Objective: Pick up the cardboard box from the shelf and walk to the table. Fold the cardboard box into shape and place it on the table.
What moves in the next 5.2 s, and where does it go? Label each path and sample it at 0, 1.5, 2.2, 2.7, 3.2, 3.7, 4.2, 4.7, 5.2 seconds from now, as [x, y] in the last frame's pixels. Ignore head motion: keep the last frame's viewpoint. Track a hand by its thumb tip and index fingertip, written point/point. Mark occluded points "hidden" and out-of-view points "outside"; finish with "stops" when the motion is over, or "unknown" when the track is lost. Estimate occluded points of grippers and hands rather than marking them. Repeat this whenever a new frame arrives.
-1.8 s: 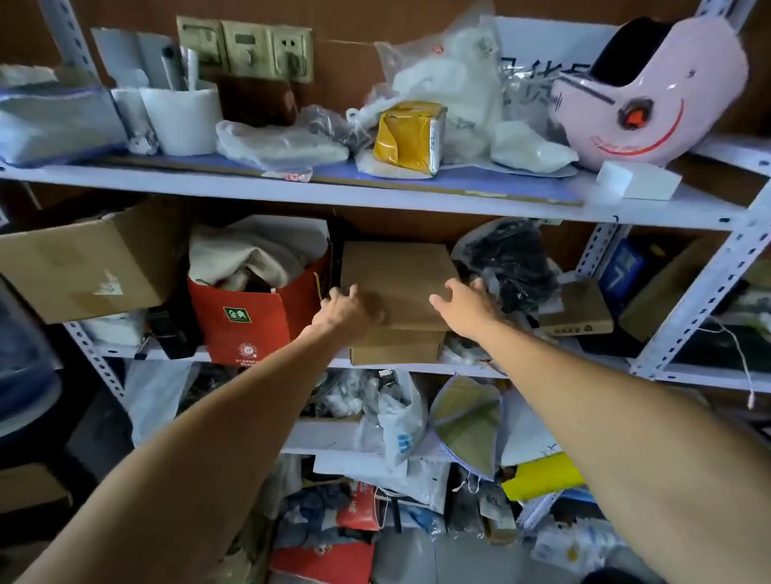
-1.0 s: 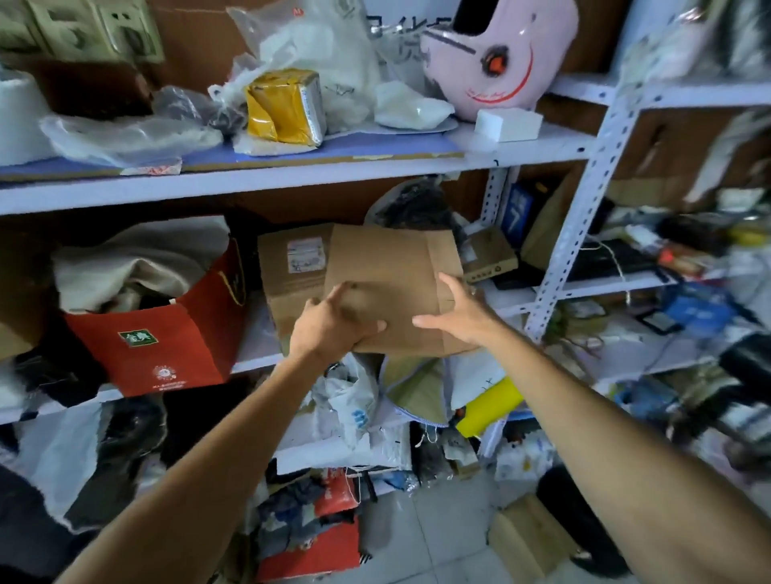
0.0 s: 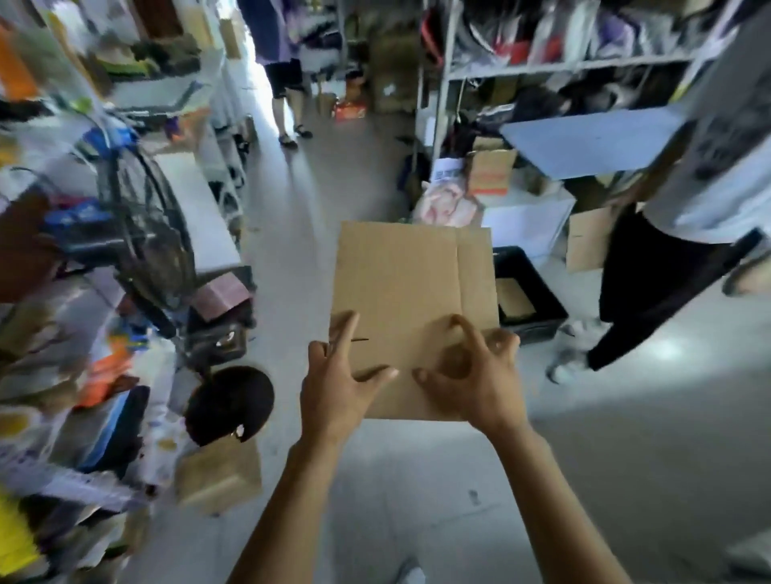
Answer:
small brown cardboard box: [413, 317] outside outside outside outside outside outside outside outside
left hand: [398, 366]/[353, 308] outside outside outside outside outside outside outside outside
right hand: [419, 371]/[454, 316] outside outside outside outside outside outside outside outside

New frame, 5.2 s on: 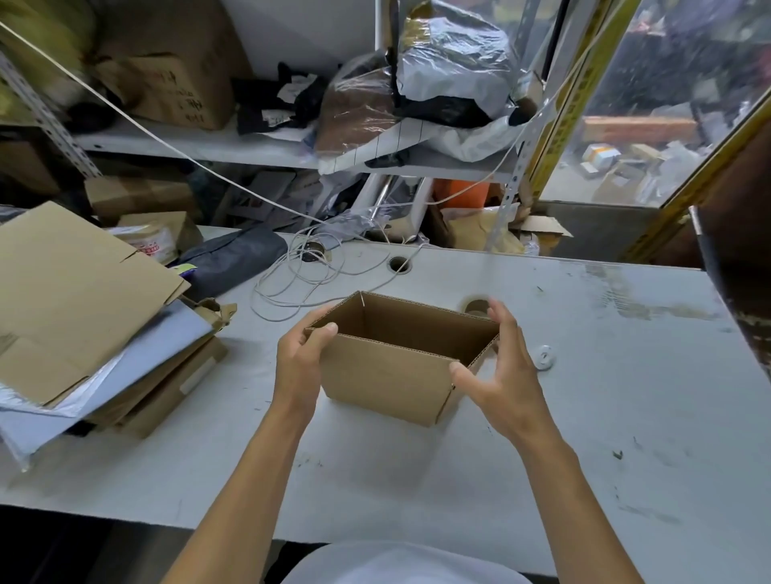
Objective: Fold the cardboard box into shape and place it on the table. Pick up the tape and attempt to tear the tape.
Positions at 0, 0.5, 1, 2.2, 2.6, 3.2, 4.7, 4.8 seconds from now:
small brown cardboard box: [404, 358] [396, 352] [391, 353] [392, 346] [399, 345] [396, 349] [380, 370] [380, 370]
roll of clear packing tape: [478, 308] [478, 308] [478, 308] [478, 308] [480, 320] [429, 262] [388, 302] [389, 302]
left hand: [335, 325]/[350, 307] [344, 347]/[349, 306] [355, 341]/[360, 339] [380, 349]/[373, 314] [378, 349]/[373, 314] [382, 349]/[374, 312] [374, 332]/[349, 296] [376, 333]/[350, 300]
right hand: [447, 363]/[485, 296] [423, 366]/[465, 322] [426, 350]/[428, 342] [426, 343]/[430, 315] [477, 346]/[472, 328] [433, 305]/[431, 281] [390, 334]/[398, 300] [386, 333]/[398, 303]

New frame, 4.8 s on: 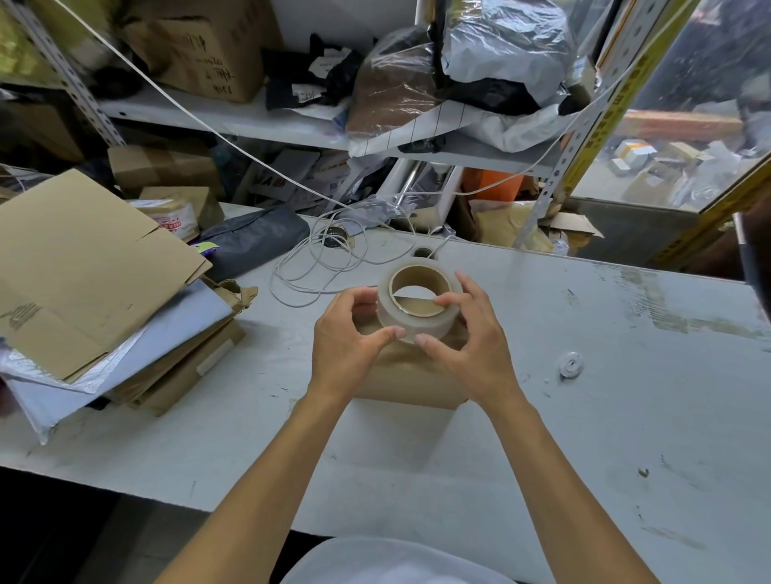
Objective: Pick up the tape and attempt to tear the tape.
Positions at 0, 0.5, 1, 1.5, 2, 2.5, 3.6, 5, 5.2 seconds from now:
roll of clear packing tape: [418, 299] [421, 303] [424, 311] [415, 271] [416, 302] [416, 307] [413, 324] stops
left hand: [405, 332]/[380, 295] [397, 330]/[380, 303] [392, 330]/[407, 311] [384, 280]/[406, 283] [392, 307]/[385, 269] [383, 295]/[384, 288] [373, 319]/[372, 300] [369, 320]/[372, 310] [367, 321]/[370, 312]
right hand: [417, 333]/[431, 301] [412, 339]/[434, 316] [410, 338]/[446, 272] [414, 316]/[420, 300] [408, 322]/[422, 309] [406, 339]/[415, 326] [401, 355]/[406, 344] stops

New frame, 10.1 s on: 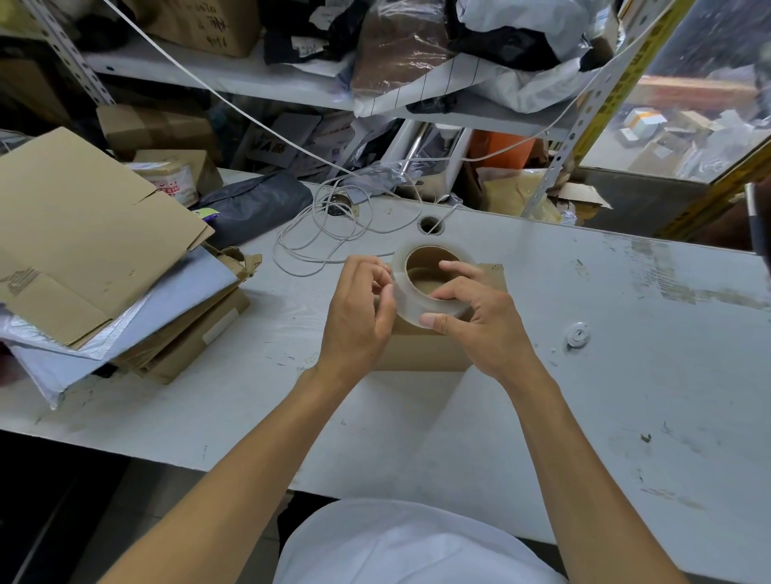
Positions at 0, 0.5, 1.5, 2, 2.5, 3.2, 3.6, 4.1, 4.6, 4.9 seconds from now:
roll of clear packing tape: [431, 282] [433, 280] [434, 267] [433, 268] [444, 268] [436, 275] [436, 268] stops
left hand: [384, 282]/[387, 282] [395, 292]/[393, 283] [392, 274]/[384, 264] [391, 268]/[391, 268] [390, 276]/[391, 280] [396, 279]/[381, 281] [388, 269]/[377, 275] [389, 270]/[372, 276] [409, 272]/[391, 255] [404, 275]/[398, 276]
right hand: [423, 316]/[429, 308] [424, 313]/[430, 301] [431, 298]/[433, 284] [430, 298]/[432, 282] [441, 292]/[444, 276] [427, 322]/[442, 259] [429, 304]/[452, 249] [432, 296]/[455, 246] [429, 300]/[448, 252] [426, 302]/[446, 254]

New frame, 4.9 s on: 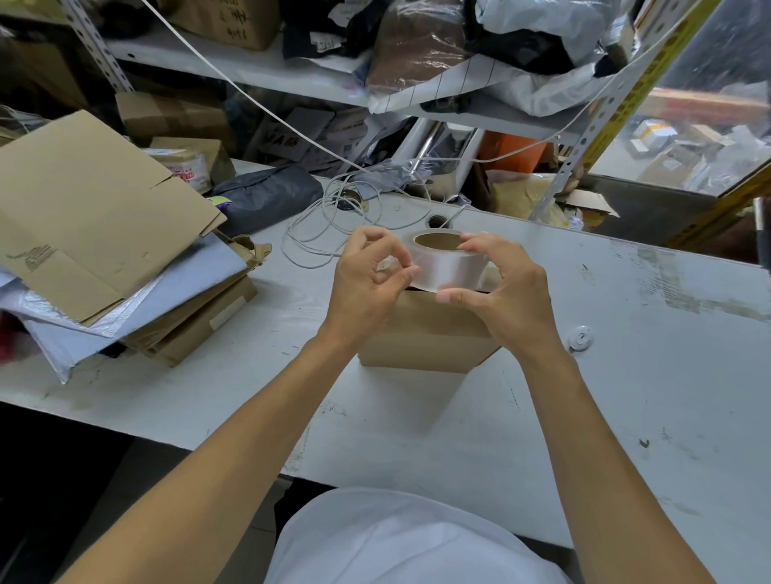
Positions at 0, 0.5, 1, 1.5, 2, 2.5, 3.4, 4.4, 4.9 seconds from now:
roll of clear packing tape: [446, 259] [446, 259] [455, 240] [471, 252] [475, 257] [494, 252] [500, 264] [492, 265] [487, 261]
left hand: [413, 266]/[408, 268] [412, 279]/[403, 283] [425, 241]/[392, 245] [427, 258]/[395, 260] [441, 264]/[397, 262] [428, 251]/[402, 268] [408, 257]/[360, 236] [371, 260]/[361, 261] [377, 280]/[329, 219]
right hand: [434, 294]/[456, 249] [436, 287]/[459, 242] [456, 266]/[476, 214] [462, 273]/[489, 219] [450, 285]/[477, 229] [456, 278]/[490, 224] [476, 281]/[498, 224] [460, 284]/[486, 235] [456, 281]/[486, 235]

